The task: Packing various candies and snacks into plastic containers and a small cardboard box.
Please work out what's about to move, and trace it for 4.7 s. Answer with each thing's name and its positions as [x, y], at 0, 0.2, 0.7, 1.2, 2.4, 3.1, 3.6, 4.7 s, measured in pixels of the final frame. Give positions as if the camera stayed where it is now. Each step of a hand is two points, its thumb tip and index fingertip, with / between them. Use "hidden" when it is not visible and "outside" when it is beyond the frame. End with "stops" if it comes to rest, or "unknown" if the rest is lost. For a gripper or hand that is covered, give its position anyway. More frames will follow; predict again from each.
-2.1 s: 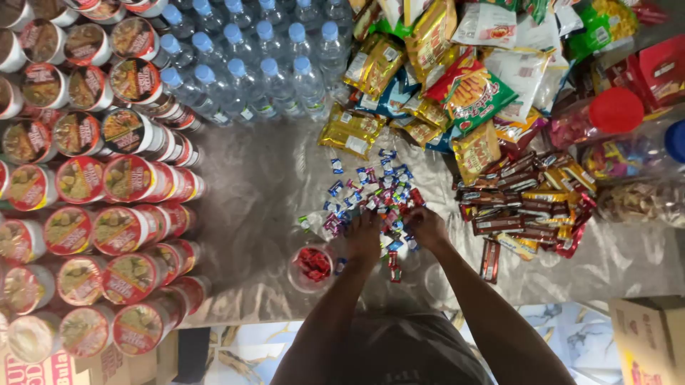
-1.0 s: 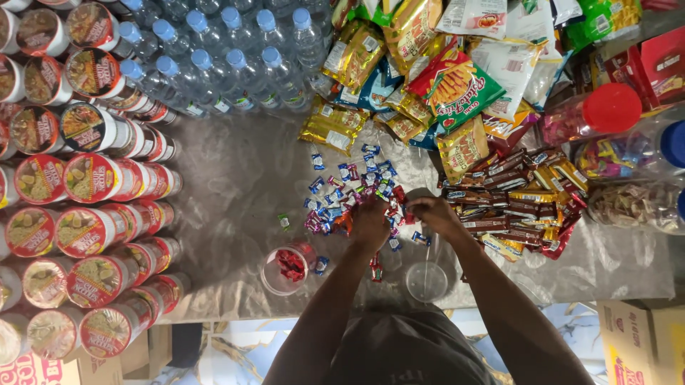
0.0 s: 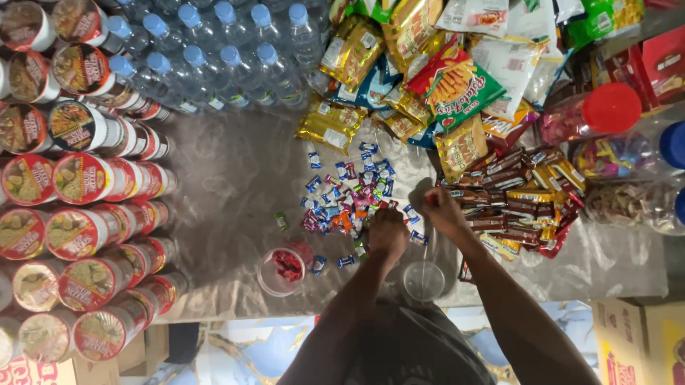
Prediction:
handful of red candies: [431, 199] [398, 212] [401, 212] [365, 268] [309, 280] hidden hidden hidden
handful of red candies: hidden hidden [360, 250] [327, 281] [293, 282] hidden hidden hidden
left hand: [403, 228]/[397, 220] [391, 238]/[382, 231] [362, 255]/[360, 257] [341, 280]/[337, 272] [283, 287]/[289, 268] [363, 248]/[355, 228] [353, 240]/[351, 228] [326, 307]/[325, 301]
right hand: [425, 203]/[430, 193] [390, 213]/[394, 201] [391, 219]/[400, 214] [353, 278]/[353, 269] [306, 289]/[313, 279] [369, 270]/[372, 252] [398, 269]/[400, 255] [394, 258]/[393, 252]

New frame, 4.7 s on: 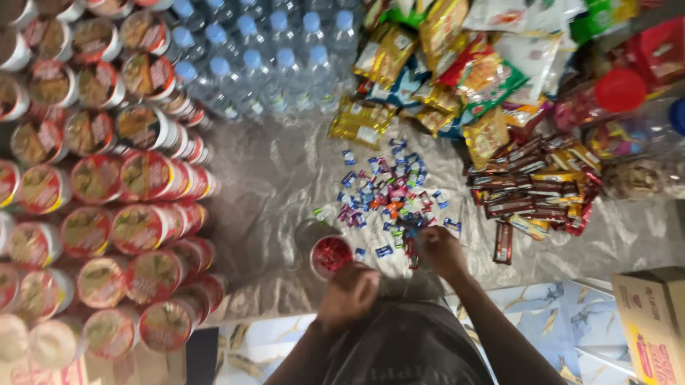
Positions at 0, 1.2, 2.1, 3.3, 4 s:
left hand: [373, 276]/[372, 270] [385, 262]/[380, 238] [379, 267]/[378, 246] [386, 240]/[378, 218] [388, 200]/[385, 192]
right hand: [424, 238]/[423, 233] [371, 196]/[369, 190] [328, 253]/[331, 241] [409, 210]/[408, 203] [431, 208]/[427, 203]

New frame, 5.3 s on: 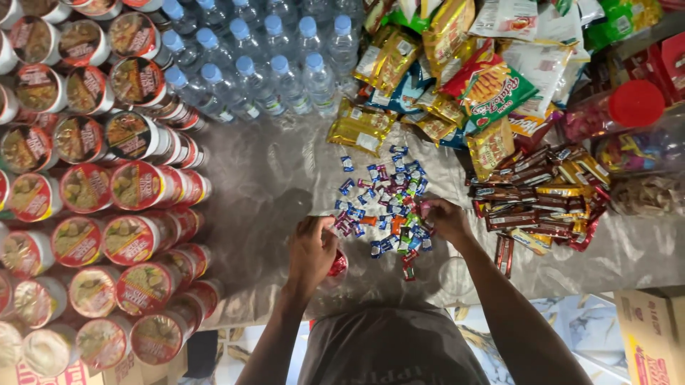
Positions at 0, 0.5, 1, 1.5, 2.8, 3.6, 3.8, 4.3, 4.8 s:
handful of maroon candies: [425, 209] [438, 192] [426, 190] [414, 188] [377, 172] [382, 195] [369, 218] [341, 258] [337, 272]
left hand: [331, 232]/[330, 221] [366, 190]/[363, 186] [359, 185]/[362, 173] [366, 188]/[363, 174] [383, 194]/[373, 194] [319, 255]/[325, 245] [310, 260]/[316, 245] [315, 270]/[308, 253] [318, 275]/[315, 266]
right hand: [427, 211]/[426, 205] [436, 192]/[438, 184] [392, 194]/[391, 186] [411, 191]/[412, 186] [381, 176]/[374, 158] [377, 203]/[382, 196] [365, 225]/[370, 217] [337, 266]/[336, 252] [341, 280]/[338, 263]

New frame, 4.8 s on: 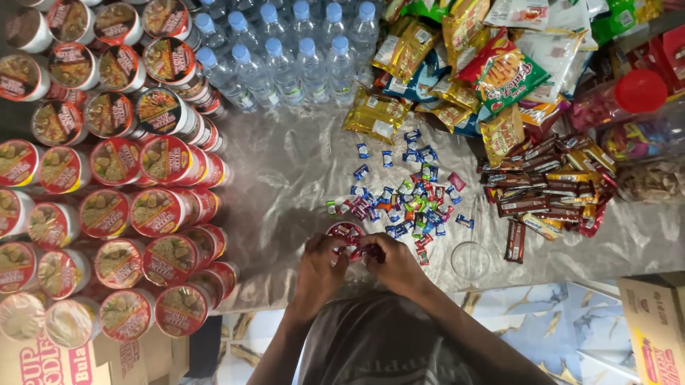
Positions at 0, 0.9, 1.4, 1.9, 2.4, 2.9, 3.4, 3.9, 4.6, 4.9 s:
left hand: [345, 253]/[343, 243] [346, 219]/[348, 207] [365, 199]/[367, 197] [361, 201]/[365, 189] [360, 204]/[362, 205] [356, 214]/[351, 208] [348, 245]/[348, 226] [419, 214]/[419, 204] [428, 202]/[424, 190] [414, 181]/[413, 165]
right hand: [366, 260]/[363, 243] [398, 206]/[401, 197] [396, 203]/[402, 200] [392, 218]/[402, 213] [404, 223]/[415, 221] [391, 231]/[397, 228] [369, 248]/[373, 237] [449, 222]/[448, 209] [449, 215]/[452, 204] [447, 200]/[448, 190]

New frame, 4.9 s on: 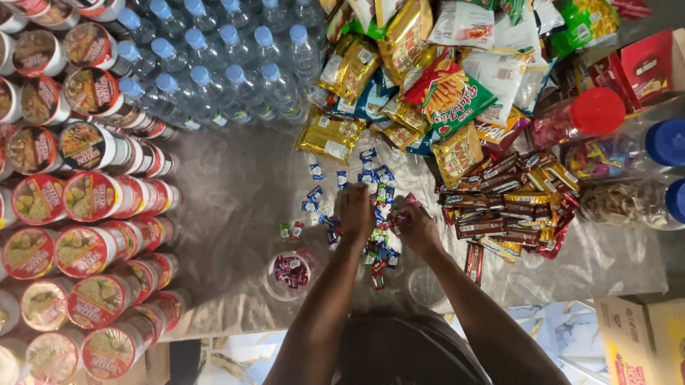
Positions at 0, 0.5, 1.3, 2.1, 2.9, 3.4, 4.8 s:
bunch of maroon and white candies: [398, 219] [398, 223] [395, 228] [392, 223] [398, 229] hidden [383, 266]
left hand: [367, 201]/[365, 185] [361, 226]/[361, 221] [298, 265]/[297, 254] [375, 235]/[375, 229] [385, 229]/[385, 220] [395, 214]/[396, 204] [380, 211]/[375, 211]
right hand: [401, 220]/[403, 209] [402, 222]/[400, 216] [392, 230]/[395, 224] [395, 223]/[399, 212] [396, 237]/[398, 220] [402, 225]/[402, 219] [387, 270]/[379, 255]

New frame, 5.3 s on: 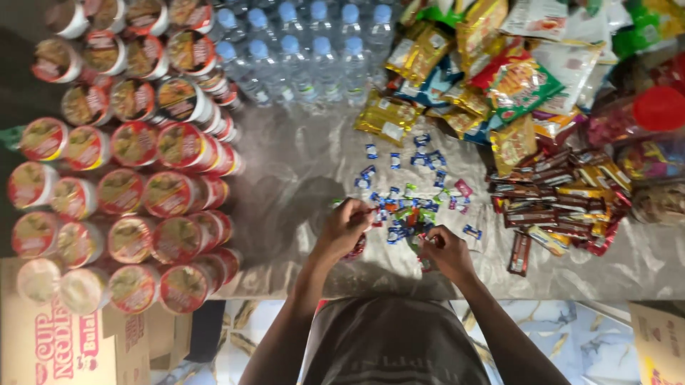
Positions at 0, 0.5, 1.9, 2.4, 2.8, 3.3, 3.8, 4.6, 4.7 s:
maroon and white wrapped candy: [352, 206] [352, 206] [352, 206] [352, 206] [352, 206] [352, 206] [352, 206] [347, 184] [346, 181]
bunch of maroon and white candies: [432, 241] [400, 236] hidden hidden hidden hidden hidden hidden hidden
pink wrapped candy: hidden hidden [465, 211] [464, 209] [405, 219] hidden hidden hidden hidden
left hand: [370, 217]/[367, 211] [339, 228]/[338, 222] [349, 228]/[351, 221] [420, 265]/[421, 257] [419, 277]/[420, 266] [385, 234]/[388, 232] [366, 223]/[367, 215] [352, 192]/[354, 190] [348, 185]/[348, 182]
right hand: [421, 244]/[430, 241] [386, 238]/[397, 236] [418, 240]/[413, 232] [467, 221]/[468, 204] [408, 227]/[412, 222] [378, 260]/[376, 253] [431, 227]/[429, 223] [445, 237]/[443, 232] [452, 236]/[451, 234]

